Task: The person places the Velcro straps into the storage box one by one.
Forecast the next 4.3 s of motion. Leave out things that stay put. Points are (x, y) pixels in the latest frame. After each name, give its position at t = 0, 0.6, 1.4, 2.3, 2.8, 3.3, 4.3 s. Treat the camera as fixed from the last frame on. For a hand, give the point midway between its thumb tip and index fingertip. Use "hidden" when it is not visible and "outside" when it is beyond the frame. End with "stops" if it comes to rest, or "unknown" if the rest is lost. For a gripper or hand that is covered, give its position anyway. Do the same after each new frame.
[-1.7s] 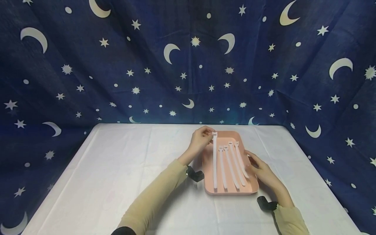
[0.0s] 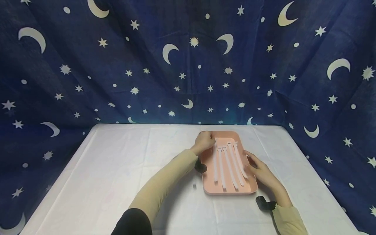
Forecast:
left hand: (212, 141) (213, 139) (215, 136) (203, 139) (196, 142) (194, 142) (195, 147)

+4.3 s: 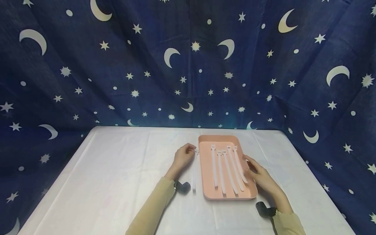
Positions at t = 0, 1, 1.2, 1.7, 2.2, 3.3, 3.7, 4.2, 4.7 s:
left hand: (195, 151) (196, 150) (195, 148) (190, 147) (193, 147) (197, 143) (199, 144) (202, 145) (205, 147)

